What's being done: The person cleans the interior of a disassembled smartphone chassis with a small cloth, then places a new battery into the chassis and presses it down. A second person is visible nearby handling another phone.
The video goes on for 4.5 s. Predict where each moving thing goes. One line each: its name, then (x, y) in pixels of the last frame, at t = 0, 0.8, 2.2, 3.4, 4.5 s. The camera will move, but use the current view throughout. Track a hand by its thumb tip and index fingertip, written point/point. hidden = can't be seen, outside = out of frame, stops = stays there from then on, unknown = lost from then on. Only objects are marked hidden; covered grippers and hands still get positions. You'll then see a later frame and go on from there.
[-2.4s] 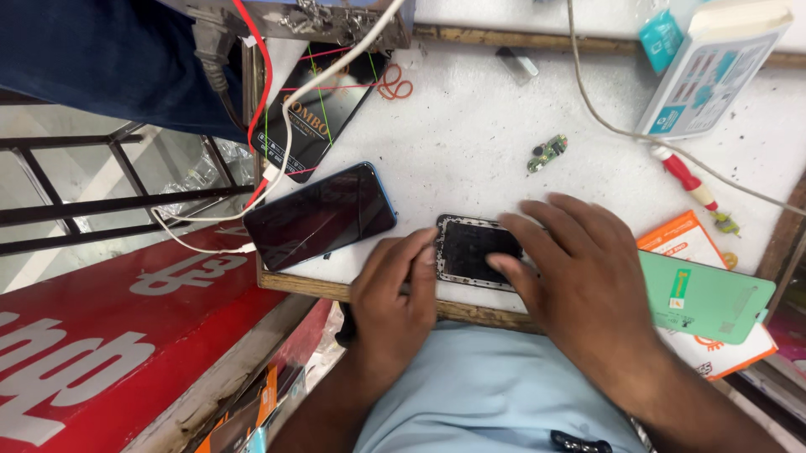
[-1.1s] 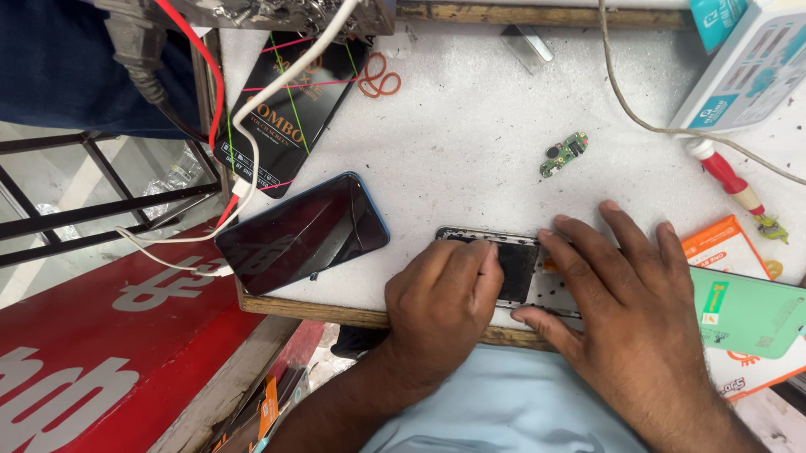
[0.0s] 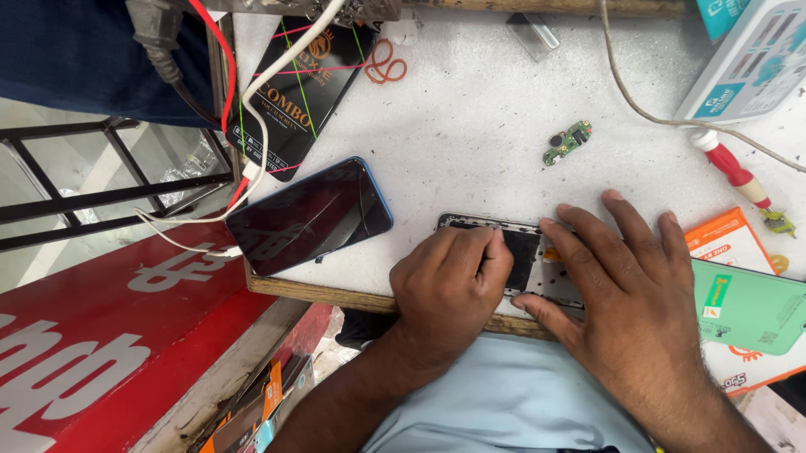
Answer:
open smartphone chassis: (531, 260) (531, 260) (531, 260) (531, 260) (542, 239)
replacement screen with black and green films: (740, 307) (740, 307) (740, 307) (740, 307) (700, 299)
left hand: (496, 234)/(489, 238) (488, 235)/(481, 241) (429, 250)/(424, 240) (470, 301)/(473, 290) (593, 401)/(612, 374)
right hand: (523, 303)/(552, 227) (526, 305)/(554, 229) (529, 292)/(546, 223) (560, 370)/(571, 369) (681, 340)/(724, 251)

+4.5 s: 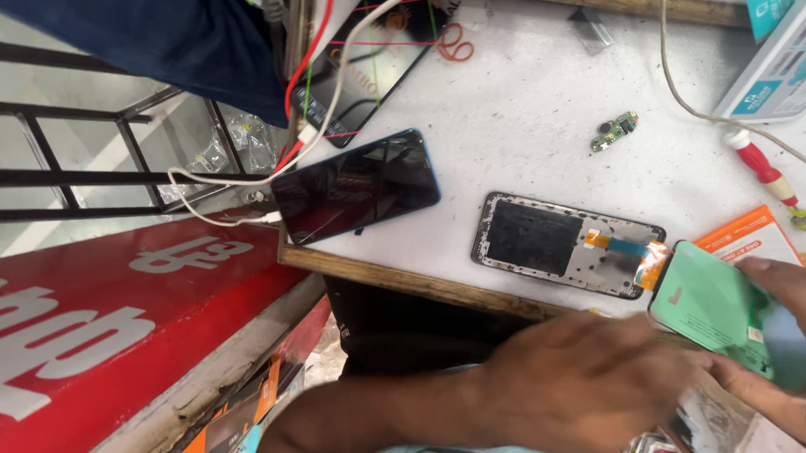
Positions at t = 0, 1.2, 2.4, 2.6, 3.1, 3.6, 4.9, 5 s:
open smartphone chassis: (569, 245) (565, 223) (542, 223) (535, 227) stops
replacement screen with black and green films: (730, 312) (450, 168) (450, 144) stops
left hand: (643, 388)/(666, 360) (454, 206)/(454, 203) (600, 267)/(606, 247) (599, 261)/(600, 244) (589, 257)/(589, 243) (607, 284)/(610, 275) (607, 317)/(605, 311) (609, 318)/(608, 311)
right hand: (708, 353)/(757, 264) (591, 286)/(632, 234) (596, 310)/(622, 277) (595, 310)/(618, 278) (593, 313)/(613, 278) (597, 309)/(615, 279) (595, 309)/(602, 284) (594, 310)/(602, 285)

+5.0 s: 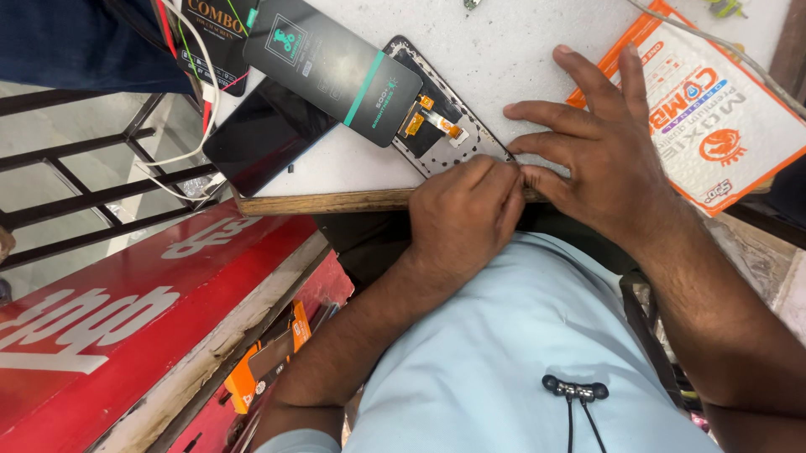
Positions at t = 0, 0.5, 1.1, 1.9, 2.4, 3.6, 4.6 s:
left hand: (517, 183)/(511, 176) (471, 156)/(470, 136) (475, 148)/(471, 131) (503, 94)/(497, 71) (479, 134)/(474, 117) (495, 180)/(493, 159) (483, 162)/(481, 144)

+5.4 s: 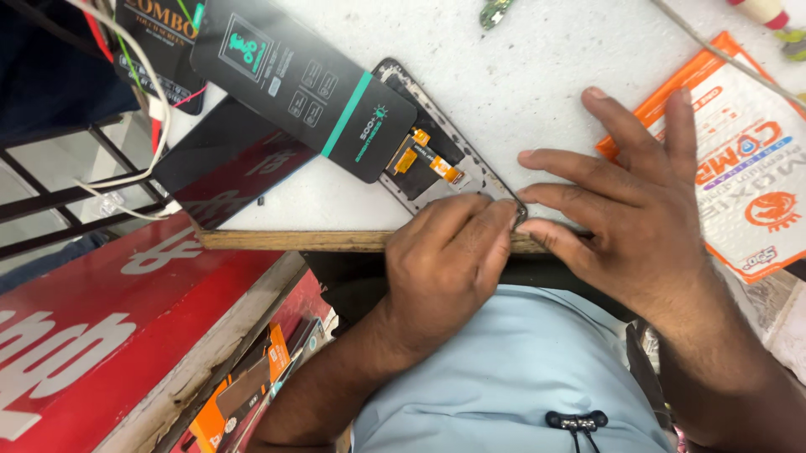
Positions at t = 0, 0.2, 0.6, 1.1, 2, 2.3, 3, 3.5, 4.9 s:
open smartphone chassis: (432, 155) (432, 155) (432, 155) (432, 155) (439, 135) (436, 142) (431, 144) stops
left hand: (505, 223)/(509, 201) (505, 214)/(505, 195) (511, 219)/(515, 200) (517, 211)/(516, 199) (521, 182)/(523, 159) (531, 180)/(531, 157) (542, 164)/(530, 155) (518, 152)/(510, 142) (540, 184)/(540, 175)
right hand: (523, 231)/(531, 200) (520, 230)/(529, 199) (525, 232)/(536, 198) (528, 226)/(532, 196) (528, 235)/(541, 205) (516, 236)/(529, 212) (517, 238)/(528, 221) (527, 234)/(529, 214) (528, 238)/(547, 167)

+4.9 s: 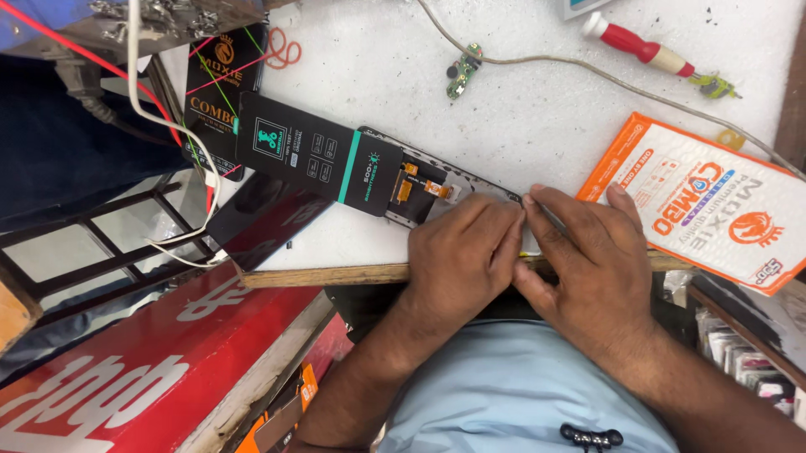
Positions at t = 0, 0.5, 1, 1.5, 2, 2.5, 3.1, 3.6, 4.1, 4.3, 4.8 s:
open smartphone chassis: (429, 191) (431, 186) (436, 177) (437, 175) (436, 177) (439, 184) (435, 187) stops
left hand: (520, 221)/(517, 214) (436, 247)/(438, 235) (481, 208)/(486, 189) (515, 161)/(512, 137) (515, 170)/(518, 142) (505, 238)/(516, 201) (504, 175)/(510, 145) (497, 224)/(512, 198) (495, 174)/(499, 147) (497, 172)/(499, 146) (503, 222)/(509, 184)
right hand: (521, 270)/(529, 207) (491, 267)/(519, 189) (520, 244)/(549, 132) (516, 235)/(540, 143) (519, 238)/(536, 146) (528, 237)/(532, 149) (519, 239)/(535, 152) (517, 236)/(529, 152) (515, 239)/(526, 151) (513, 238)/(524, 153) (519, 236)/(519, 152)

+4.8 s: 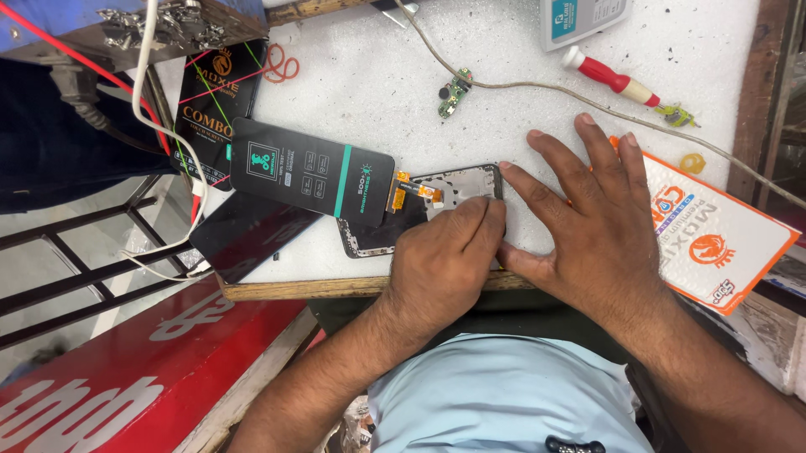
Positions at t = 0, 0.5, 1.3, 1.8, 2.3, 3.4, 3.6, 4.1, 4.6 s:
left hand: (490, 239)/(496, 202) (480, 259)/(495, 231) (485, 239)/(497, 218) (495, 255)/(499, 230) (450, 261)/(463, 242) (477, 267)/(484, 242) (442, 307)/(457, 281) (424, 303)/(419, 293) (404, 284)/(406, 274)
right hand: (505, 252)/(504, 171) (503, 249)/(504, 169) (501, 248)/(498, 167) (504, 246)/(497, 168) (503, 248)/(495, 196) (505, 252)/(511, 177) (534, 238)/(533, 188) (652, 191)/(652, 173) (734, 132)/(717, 147)

